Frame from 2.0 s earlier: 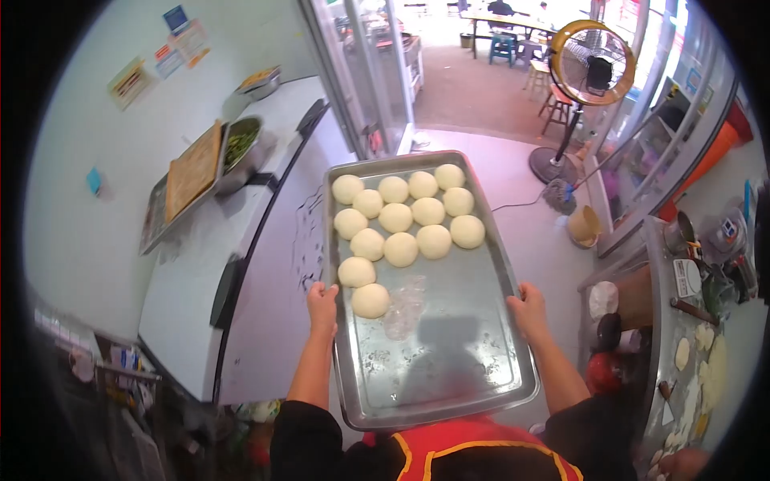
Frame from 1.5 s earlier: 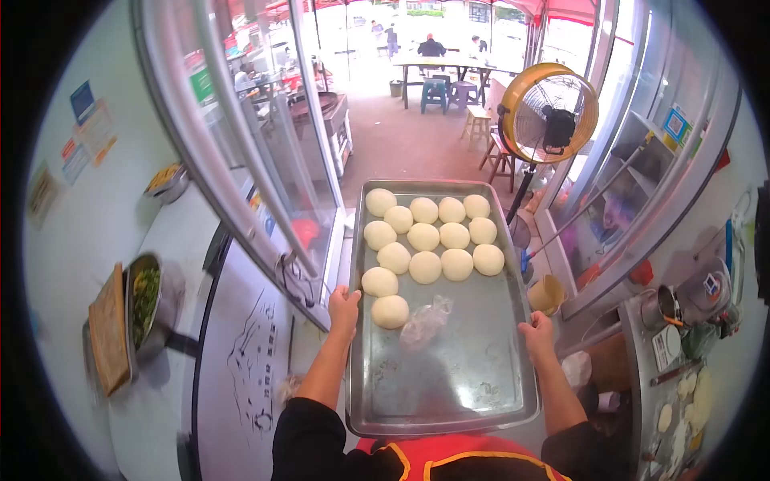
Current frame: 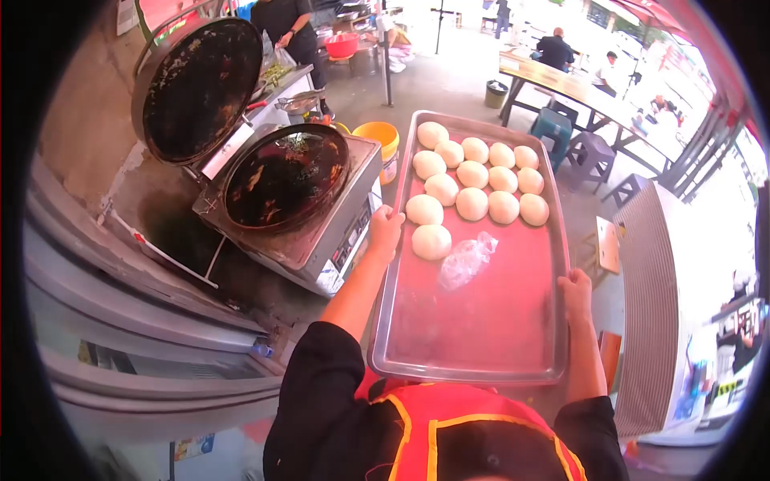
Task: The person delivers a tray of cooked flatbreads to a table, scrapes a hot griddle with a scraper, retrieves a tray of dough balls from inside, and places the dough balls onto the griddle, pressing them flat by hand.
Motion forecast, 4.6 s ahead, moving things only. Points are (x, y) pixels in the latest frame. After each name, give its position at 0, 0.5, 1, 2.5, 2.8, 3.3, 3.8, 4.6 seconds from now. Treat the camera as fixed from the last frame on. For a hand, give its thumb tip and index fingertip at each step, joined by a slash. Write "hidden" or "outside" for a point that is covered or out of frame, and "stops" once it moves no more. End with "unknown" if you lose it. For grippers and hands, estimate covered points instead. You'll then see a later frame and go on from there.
metal baking tray: (474, 250) (452, 153) (417, 141) (416, 161) stops
clear plastic bag: (467, 261) (467, 261) (467, 261) (409, 141) (415, 140) (416, 131) (421, 137) (403, 169)
left hand: (405, 216)/(397, 221) (398, 128)/(396, 130) (381, 122)/(381, 125) (409, 147)/(412, 155) (409, 144)/(407, 145) (417, 131)/(414, 132) (418, 136)/(415, 136) (399, 165)/(397, 168)
right hand: (562, 281)/(563, 281) (500, 131)/(503, 131) (453, 114)/(455, 114) (418, 140)/(419, 139) (425, 134)/(427, 133) (422, 128)/(420, 129) (424, 134)/(423, 134) (406, 154)/(407, 153)

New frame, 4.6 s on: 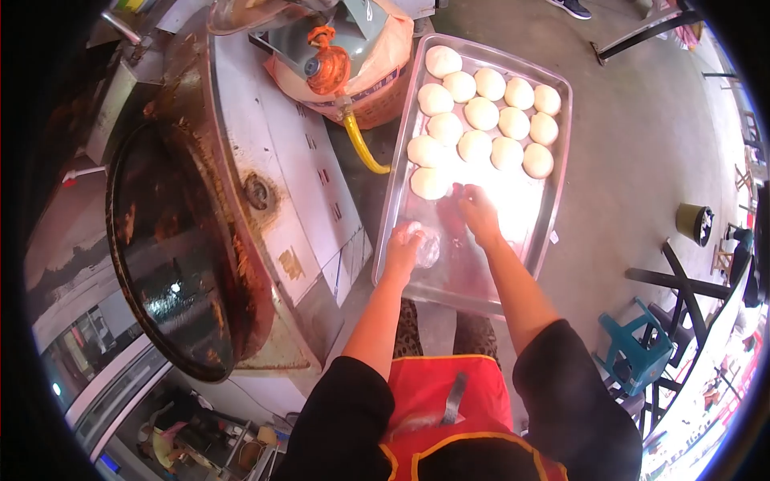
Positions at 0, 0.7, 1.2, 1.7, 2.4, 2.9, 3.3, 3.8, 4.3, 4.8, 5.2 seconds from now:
clear plastic bag: (425, 248) (419, 225) (339, 464) (248, 459) (185, 444) (164, 395) (158, 364) (164, 363) (165, 364) (171, 364) (154, 370)
white dough ball: (430, 182) (426, 195) (331, 380) (140, 264) (168, 367) (168, 367) (171, 355) (179, 343) (180, 345) (187, 345) (191, 350)
left hand: (421, 234)/(418, 225) (416, 213)/(416, 195) (362, 414)/(361, 393) (271, 430)/(275, 419) (201, 419)/(202, 411) (183, 378)/(180, 372) (189, 349)/(193, 346) (195, 355)/(194, 354) (194, 354)/(190, 353) (203, 356)/(195, 354) (168, 371)/(168, 363)
right hand: (457, 201)/(463, 189) (428, 197)/(435, 189) (370, 365)/(348, 317) (153, 261)/(141, 247) (186, 405)/(176, 384) (173, 389)/(160, 372) (178, 368)/(168, 345) (194, 356)/(176, 340) (191, 353)/(172, 333) (199, 352)/(179, 335) (192, 345)/(174, 329)

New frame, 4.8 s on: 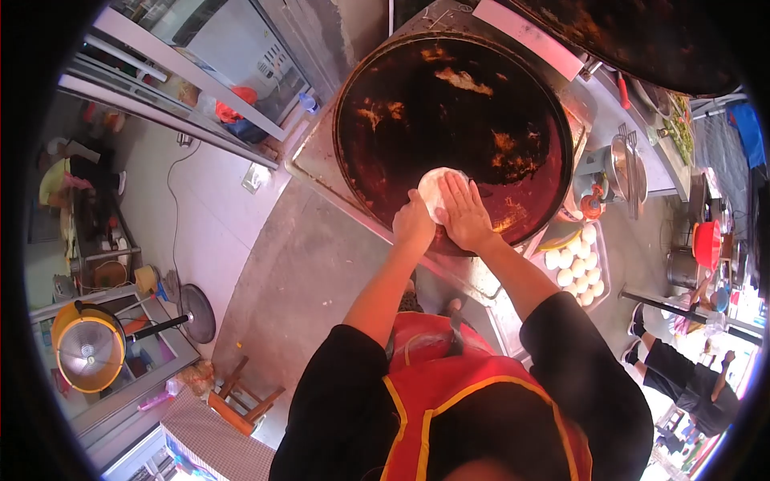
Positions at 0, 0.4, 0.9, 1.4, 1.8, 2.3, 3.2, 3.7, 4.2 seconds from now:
clear plastic bag: (443, 190) (449, 175) (346, 183) (361, 265) (360, 253) (360, 249) (384, 243) (532, 307) (529, 299)
white dough ball: (444, 194) (444, 202) (416, 183) (409, 184) stops
left hand: (426, 211)/(415, 199) (422, 185)/(424, 179) (313, 212)/(314, 204) (328, 234)/(336, 234) (387, 211)/(396, 198) (396, 204)/(405, 184) (363, 205)/(375, 191) (531, 293)/(532, 280) (530, 285)/(530, 279)
right hand: (439, 208)/(441, 179) (464, 205)/(467, 179) (402, 208)/(406, 179) (414, 181)/(413, 175) (412, 177)/(416, 175) (419, 166)/(417, 163) (416, 193)/(421, 166) (550, 297)/(555, 288) (558, 298)/(556, 294)

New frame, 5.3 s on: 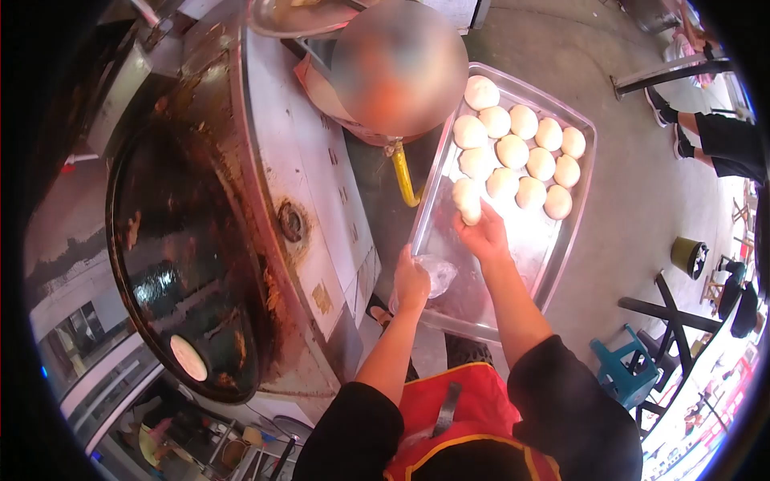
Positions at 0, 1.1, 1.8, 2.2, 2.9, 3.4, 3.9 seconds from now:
clear plastic bag: (434, 275) (269, 462) (224, 460) (181, 411) (150, 381) (135, 335) (142, 315)
white dough ball: (467, 200) (166, 313) (157, 303) (133, 349) (133, 349) (136, 335) (146, 312)
left hand: (416, 265)/(409, 245) (262, 453)/(244, 437) (219, 451)/(205, 436) (174, 407)/(170, 393) (151, 372)/(153, 365) (141, 321)/(140, 316) (143, 382)/(134, 373)
right hand: (484, 198)/(470, 190) (164, 313)/(157, 293) (167, 309)/(147, 290) (144, 384)/(134, 362) (150, 399)/(135, 378) (128, 360)/(117, 334) (155, 328)/(134, 309)

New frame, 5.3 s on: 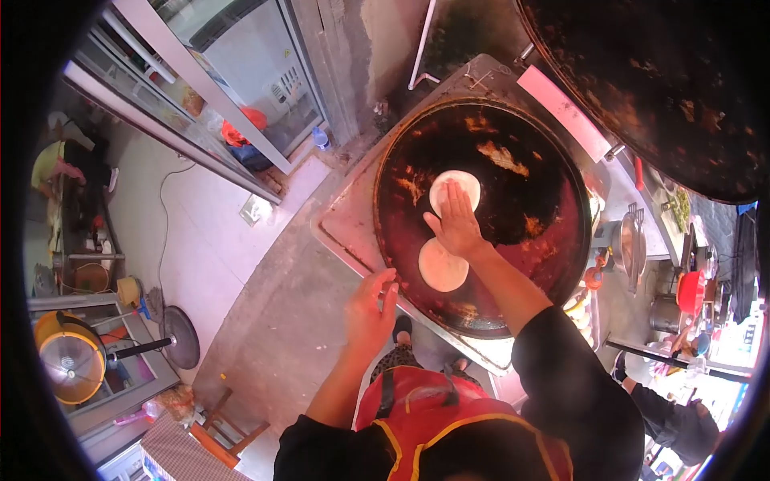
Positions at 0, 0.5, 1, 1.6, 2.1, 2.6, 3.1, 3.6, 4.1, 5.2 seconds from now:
clear plastic bag: (455, 192) (454, 181) (535, 358) (517, 400) (533, 395) (556, 399) (527, 383) (506, 354) (529, 298) (528, 271)
white dough ball: (455, 194) (438, 188) stops
white dough ball: hidden hidden hidden (565, 363) (569, 359) (596, 358) (549, 266) (529, 273) (529, 279) (525, 272)
left hand: (394, 287)/(392, 272) (392, 281)/(389, 265) (527, 356)/(532, 341) (515, 399)/(515, 394) (532, 394)/(531, 388) (556, 396)/(553, 390) (521, 382)/(522, 372) (497, 356)/(498, 341) (522, 301)/(518, 286) (508, 284)/(504, 272)
right hand: (427, 216)/(446, 185) (465, 184)/(462, 183) (550, 351)/(546, 345) (563, 370)/(559, 369) (572, 357)/(569, 364) (603, 360)/(600, 350) (553, 263)/(561, 252) (537, 275)/(539, 265) (537, 304)/(539, 289) (513, 283)/(527, 258)

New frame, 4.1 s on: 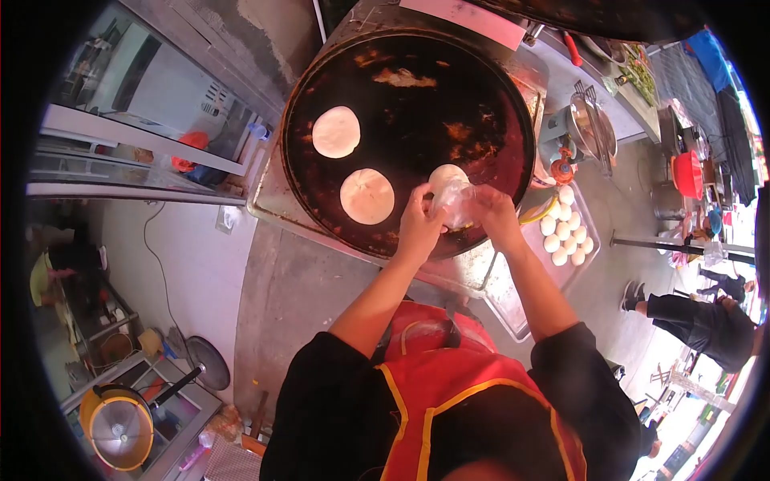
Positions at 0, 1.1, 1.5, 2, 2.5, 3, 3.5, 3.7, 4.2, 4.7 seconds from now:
clear plastic bag: (455, 203) (452, 176) (452, 178) (451, 179) (431, 201) (455, 207) (514, 266) (524, 286) (521, 291) (532, 281)
white dough ball: (448, 183) (451, 179) (452, 181) (452, 180) (431, 204) stops
white dough ball: (559, 257) (559, 257) (559, 257) (559, 257) (559, 257) (559, 257) (559, 257) (559, 257) (561, 255) (582, 257)
left hand: (446, 208)/(440, 194) (421, 195)/(416, 184) (398, 207)/(395, 199) (395, 221)/(393, 213) (387, 226)/(387, 220) (410, 234)/(409, 228) (513, 283)/(513, 274) (522, 300)/(519, 293) (522, 300)/(519, 298) (529, 301)/(527, 298)
right hand: (466, 206)/(464, 191) (439, 194)/(445, 163) (429, 209)/(439, 173) (435, 205)/(447, 168) (418, 234)/(431, 201) (479, 209)/(478, 210) (554, 287)/(553, 282) (561, 279)/(559, 278) (561, 251)/(564, 256) (585, 255)/(587, 252)

